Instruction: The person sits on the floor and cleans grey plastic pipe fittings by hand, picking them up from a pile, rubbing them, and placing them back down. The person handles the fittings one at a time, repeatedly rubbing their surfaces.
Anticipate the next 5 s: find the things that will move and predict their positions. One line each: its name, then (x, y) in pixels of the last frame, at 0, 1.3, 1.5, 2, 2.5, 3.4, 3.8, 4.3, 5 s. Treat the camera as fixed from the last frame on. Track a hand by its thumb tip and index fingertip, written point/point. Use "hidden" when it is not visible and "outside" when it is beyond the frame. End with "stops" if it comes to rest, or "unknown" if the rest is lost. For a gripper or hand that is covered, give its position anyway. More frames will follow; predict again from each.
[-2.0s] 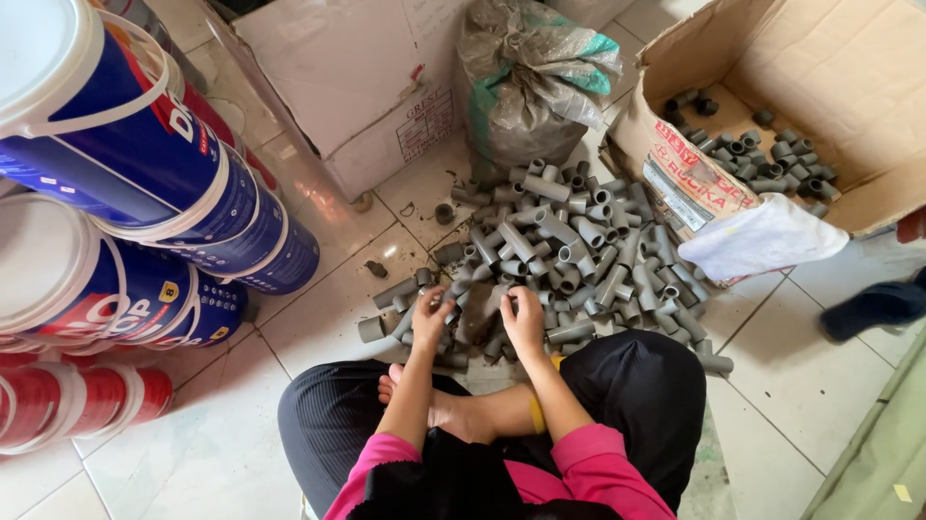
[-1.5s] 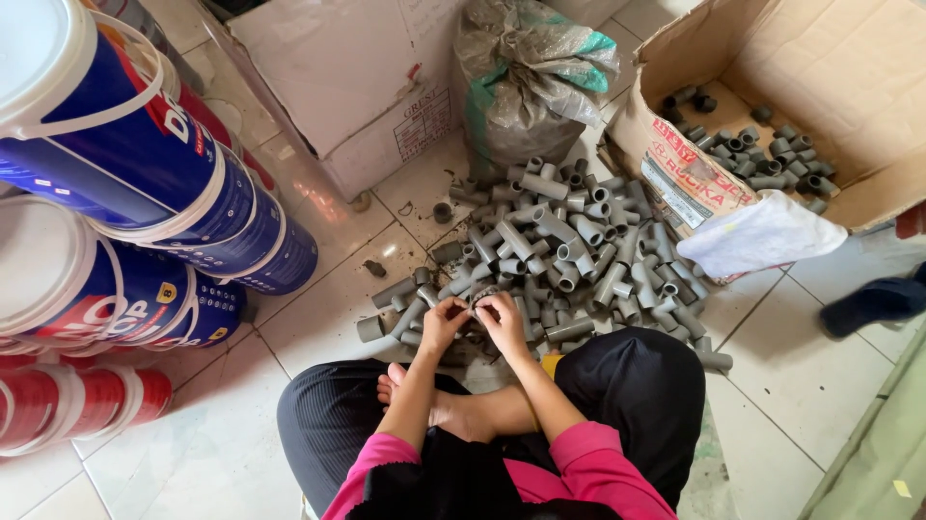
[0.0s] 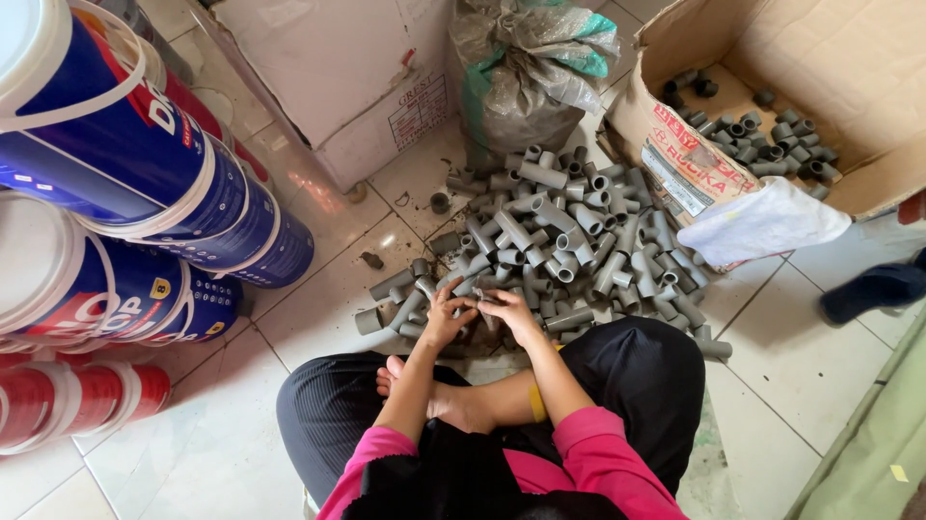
small grey pipe fitting: (472, 300) (473, 297) (474, 298) (480, 303) (465, 295) (563, 248) hidden hidden hidden
left hand: (477, 311)/(477, 304) (470, 299)/(472, 299) (469, 300)/(471, 299) (480, 304)/(483, 303) (467, 296)/(470, 296) (427, 280)/(429, 283) (433, 278)/(435, 278) (433, 281)/(435, 282) (412, 293)/(406, 292)
right hand: (473, 302)/(480, 289) (482, 299)/(484, 283) (479, 302)/(482, 286) (486, 291)/(486, 285) (487, 286)/(498, 268) (550, 250)/(565, 247) (659, 188)/(691, 168) (513, 287)/(516, 283) (492, 302)/(494, 304)

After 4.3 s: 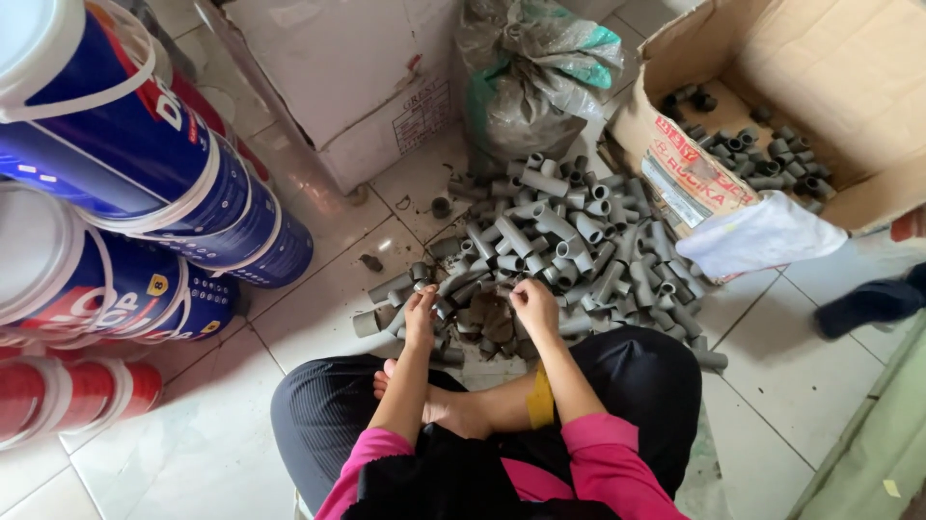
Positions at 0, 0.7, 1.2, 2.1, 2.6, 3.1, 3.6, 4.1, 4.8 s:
small grey pipe fitting: (420, 272) (420, 272) (415, 273) (465, 290) (481, 303) (458, 288) (456, 294) (465, 296) (472, 290)
dirty brownish rag: (491, 311) (491, 311) (494, 289) (483, 281) (499, 302) (481, 300) (472, 306) (465, 316) (476, 319)
left hand: (432, 286)/(434, 287) (411, 298)/(405, 297) (422, 273)/(405, 270) (477, 302)/(468, 281) (491, 314)/(483, 292) (463, 287)/(459, 279) (463, 288)/(458, 288) (461, 288)/(458, 290) (472, 293)/(468, 271)
right hand: (512, 295)/(515, 291) (491, 309)/(493, 311) (503, 282)/(508, 275) (488, 289)/(486, 280) (490, 291)/(491, 288) (483, 294)/(485, 289) (479, 303)/(477, 302) (472, 313)/(467, 305) (480, 305)/(476, 297)

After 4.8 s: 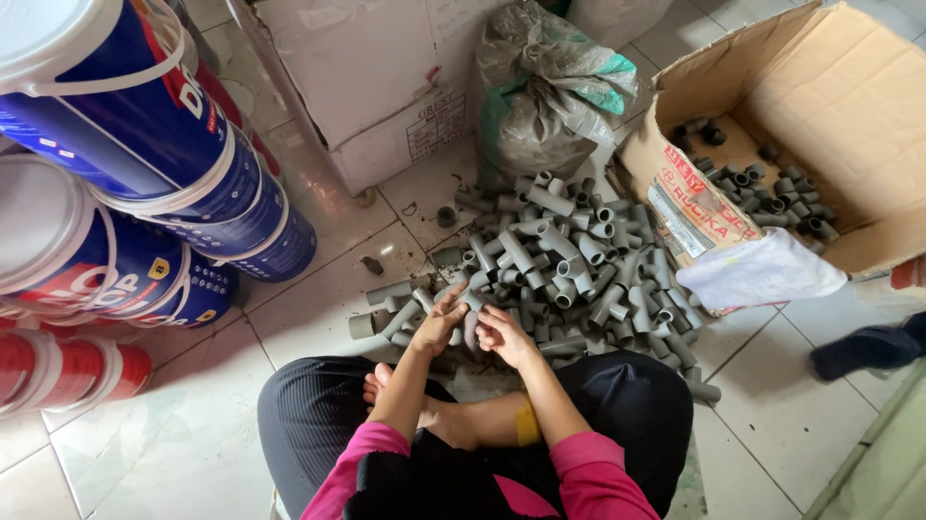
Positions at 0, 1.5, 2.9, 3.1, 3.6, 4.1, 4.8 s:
small grey pipe fitting: (470, 300) (453, 300) (459, 304) (462, 308) (465, 302) (460, 308) (448, 298)
left hand: (470, 303)/(468, 281) (447, 294)/(444, 294) (456, 296)/(459, 298) (463, 302)/(463, 302) (465, 300)/(464, 290) (461, 300)/(454, 303) (437, 293)/(446, 287)
right hand: (477, 316)/(473, 307) (477, 323)/(464, 312) (454, 330)/(459, 306) (458, 333)/(457, 314) (463, 320)/(463, 313) (472, 324)/(466, 318) (481, 314)/(484, 297)

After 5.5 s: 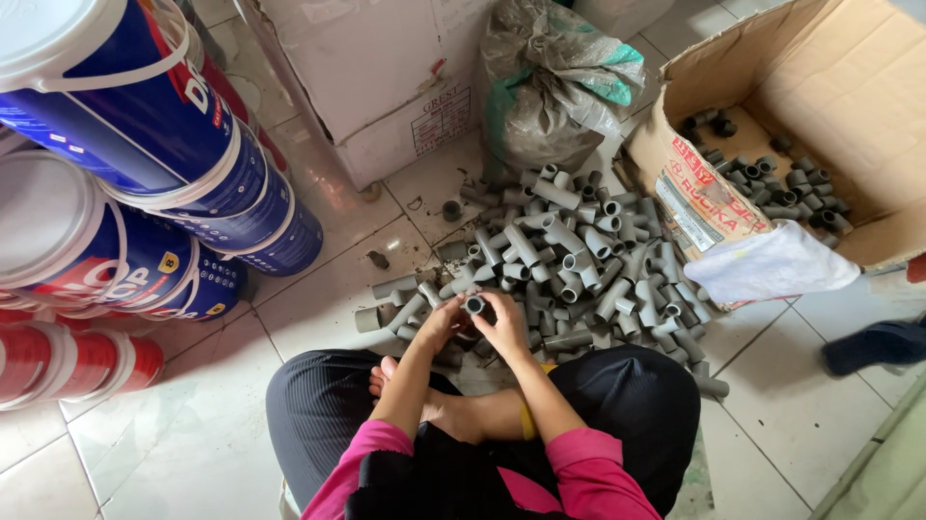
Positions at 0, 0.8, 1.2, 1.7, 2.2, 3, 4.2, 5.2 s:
small grey pipe fitting: (475, 305) (439, 305) (455, 292) (465, 295) (470, 299) stops
dirty brownish rag: (469, 326) (471, 318) (472, 316) (476, 317) (481, 319) (484, 307) (491, 306) (489, 314)
left hand: (464, 291)/(471, 301) (430, 287)/(431, 294) (454, 289)/(452, 291) (468, 295)/(462, 294) (476, 307)/(472, 302) (469, 300)/(467, 295) (480, 306)/(480, 305) (480, 309)/(478, 314)
right hand: (471, 313)/(477, 294) (489, 304)/(492, 303) (492, 311)/(496, 304) (496, 300)/(501, 299) (486, 300)/(489, 296) (471, 314)/(477, 284) (475, 319)/(477, 290) (479, 327)/(473, 296)

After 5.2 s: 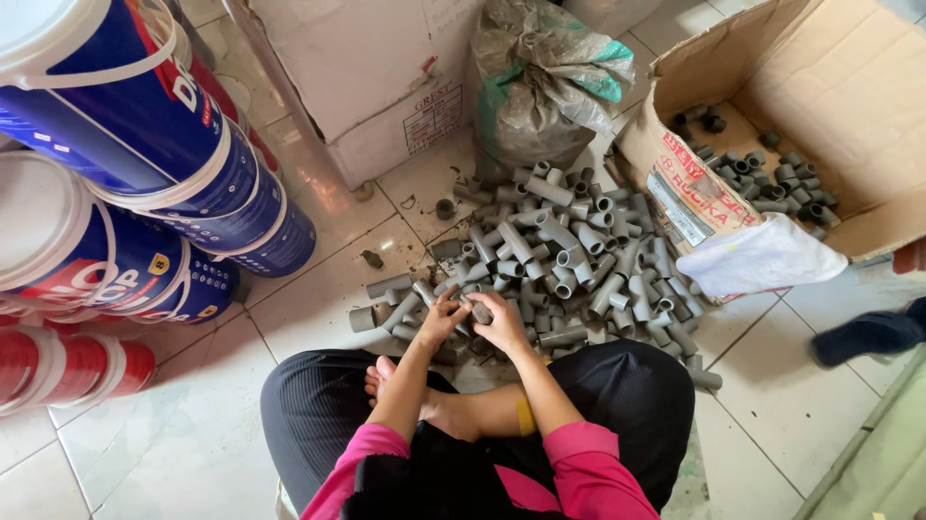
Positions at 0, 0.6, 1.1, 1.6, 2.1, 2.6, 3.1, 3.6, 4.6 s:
small grey pipe fitting: (467, 300) (469, 299) (488, 290) (486, 289) (483, 303) (657, 217) hidden hidden hidden
left hand: (473, 307)/(471, 312) (474, 302)/(472, 306) (446, 285)/(454, 295) (422, 281)/(425, 283) (398, 281)/(401, 279) (413, 285)/(417, 282) (404, 280)/(410, 273) (374, 286)/(382, 279) (452, 303)/(445, 294)
right hand: (472, 325)/(466, 294) (474, 324)/(475, 291) (483, 307)/(494, 264) (480, 295)/(490, 276) (480, 313)/(483, 293) (645, 224)/(646, 226) (529, 294)/(531, 288) (435, 359)/(442, 340) (473, 321)/(475, 299)

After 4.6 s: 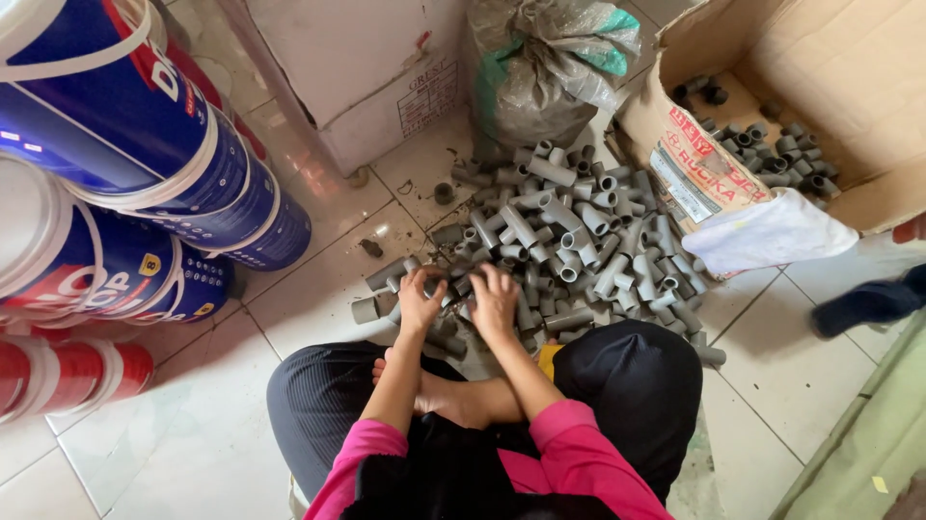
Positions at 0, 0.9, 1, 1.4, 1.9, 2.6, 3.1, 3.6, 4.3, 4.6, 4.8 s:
dirty brownish rag: hidden (529, 266) (496, 280) (474, 301) (485, 297) (487, 299) (504, 289) (487, 298) (490, 292) (486, 298) (500, 293)
small dark dirty fitting: (370, 247) (370, 247) (370, 247) (370, 247) (370, 247) (370, 247) (370, 247) (364, 257) (357, 251) (434, 270) (475, 300)
left hand: (449, 282)/(442, 274) (476, 304)/(468, 286) (481, 308)/(468, 273) (465, 300)/(463, 288) (457, 289)/(452, 280) (468, 294)/(463, 285) (459, 294)/(454, 287) (375, 263)/(366, 258) (358, 250)/(350, 259) (437, 271)/(426, 264) (472, 299)/(470, 289)
right hand: (471, 300)/(472, 278) (532, 275)/(532, 271) (487, 293)/(487, 289) (475, 314)/(482, 306) (502, 309)/(502, 297) (495, 313)/(499, 304) (524, 281)/(535, 269) (518, 296)/(502, 278) (512, 294)/(500, 284) (498, 292)/(498, 286) (495, 298)/(495, 290)

